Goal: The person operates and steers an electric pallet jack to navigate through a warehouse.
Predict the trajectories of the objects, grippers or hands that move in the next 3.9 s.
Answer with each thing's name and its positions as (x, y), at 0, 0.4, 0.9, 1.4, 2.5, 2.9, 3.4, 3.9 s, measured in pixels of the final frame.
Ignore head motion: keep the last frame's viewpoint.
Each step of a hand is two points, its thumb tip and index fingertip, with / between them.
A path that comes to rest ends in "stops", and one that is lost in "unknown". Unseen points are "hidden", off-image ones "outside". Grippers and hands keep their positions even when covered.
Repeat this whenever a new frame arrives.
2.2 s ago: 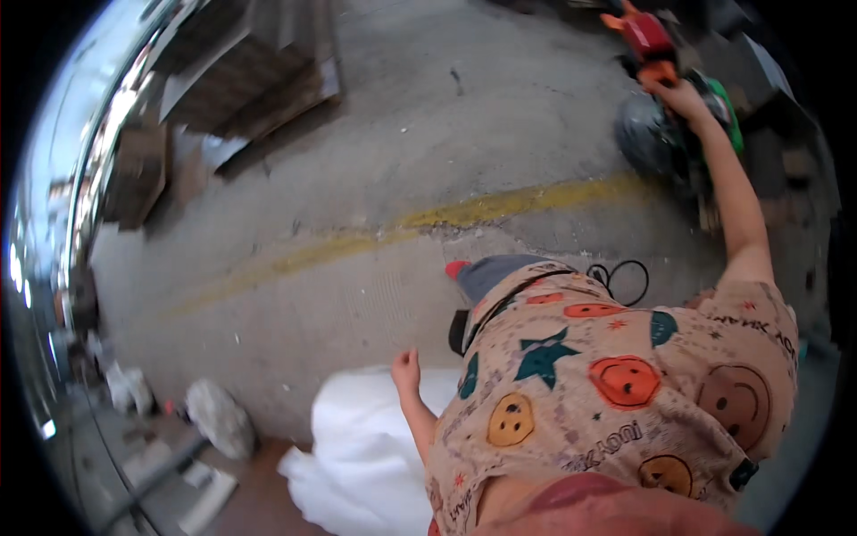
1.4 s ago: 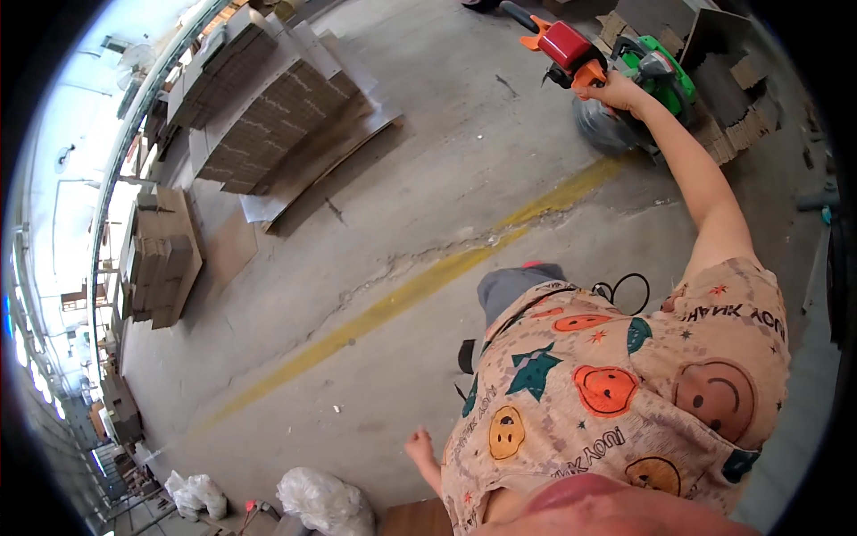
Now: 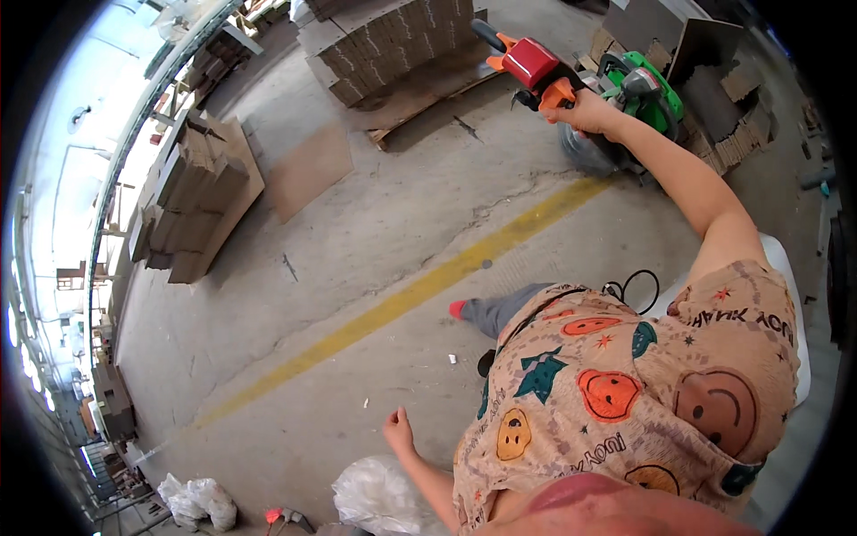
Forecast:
green electric pallet jack: (632, 94) (538, 146) (392, 265) (256, 354) (192, 419) (167, 419) (139, 409) (134, 419)
pallet stacked with flat cardboard: (690, 64) (608, 107) (440, 242) (241, 362) (168, 424) (148, 421) (122, 410) (121, 425)
left hand: (400, 407)/(400, 412) (359, 427)/(362, 432) (357, 468)/(361, 473) (278, 450)/(281, 451) (225, 474)/(228, 475) (199, 455)/(203, 456) (219, 476)/(223, 480) (174, 456)/(177, 458)
right hand: (544, 112)/(557, 118) (441, 202)/(462, 201) (318, 284)/(340, 278) (231, 349)/(246, 345) (188, 404)/(197, 404) (165, 403)/(172, 408) (142, 401)/(149, 402) (135, 406)/(140, 407)

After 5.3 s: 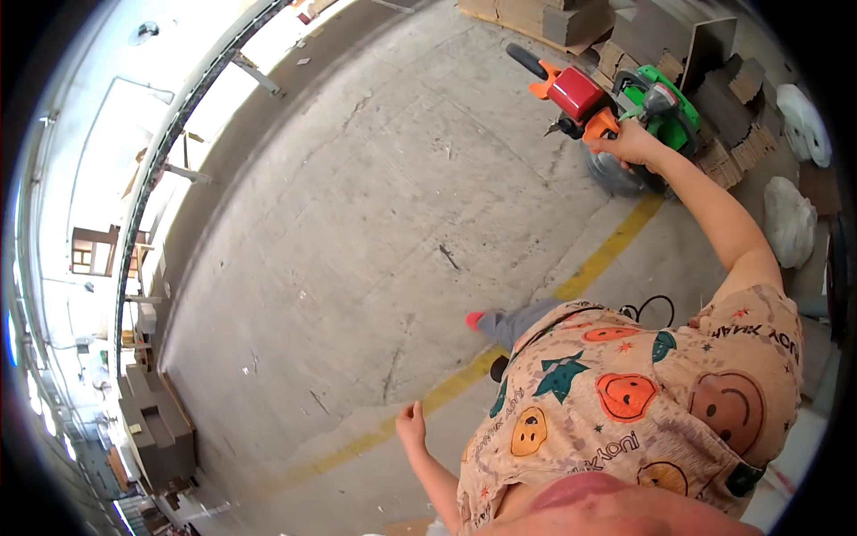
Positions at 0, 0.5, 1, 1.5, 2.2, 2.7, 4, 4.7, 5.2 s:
green electric pallet jack: (652, 110) (668, 109) (675, 103) (694, 118) (666, 105) (701, 74) hidden hidden hidden
pallet stacked with flat cardboard: (696, 78) (710, 69) (717, 61) (743, 80) (706, 32) hidden hidden hidden hidden
left hand: (417, 403)/(416, 407) (386, 322)/(381, 323) (451, 158)/(449, 154) (521, 59)/(515, 65) (613, 145)/(567, 165) (652, 160)/(604, 163) unknown
right hand: (588, 141)/(602, 147) (600, 196)/(611, 184) (612, 205)/(630, 196) (605, 207)/(631, 192) (665, 300)/(676, 270) (697, 314)/(709, 283) unknown

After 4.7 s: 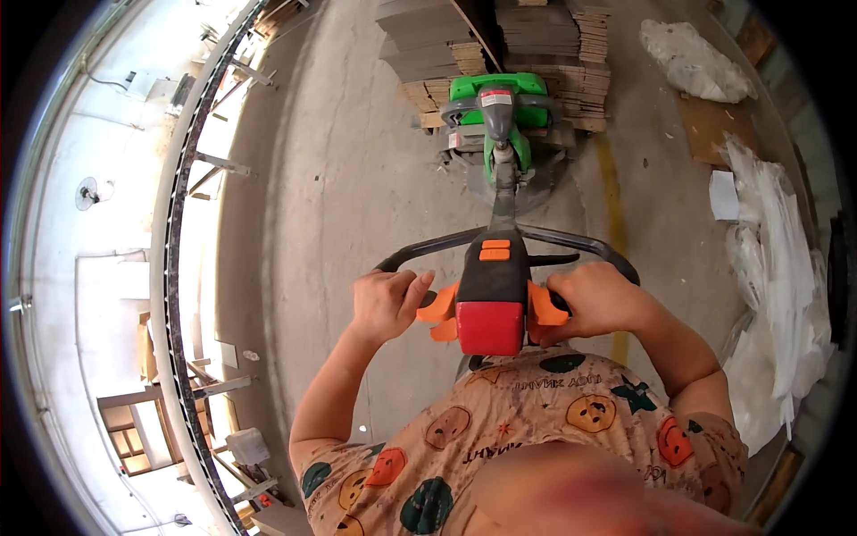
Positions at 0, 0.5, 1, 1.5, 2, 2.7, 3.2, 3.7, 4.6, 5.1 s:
green electric pallet jack: (498, 123) (463, 116) (457, 102) (464, 116) (417, 143) (475, 104) (492, 77) (507, 37) (550, 14) (522, 22)
pallet stacked with flat cardboard: (495, 40) (448, 57) (444, 35) (451, 38) (392, 75) (434, 32) (426, 20) outside outside outside
left hand: (429, 275)/(408, 300) (407, 213)/(389, 230) (360, 197)/(349, 211) (355, 216)/(342, 230) (319, 209)/(320, 210) (336, 124)/(336, 121) (402, 114)/(405, 111) (496, 96)/(488, 105) (512, 89)/(497, 80) (522, 97)/(513, 87)
right hand: (545, 348)/(566, 301) (509, 289)/(533, 255) (447, 259)/(474, 270) (434, 273)/(467, 283) (352, 275)/(366, 289) (346, 182)/(356, 201) (417, 164)/(438, 172) (561, 131)/(575, 136) (571, 106)/(594, 105) (584, 119)/(603, 113)

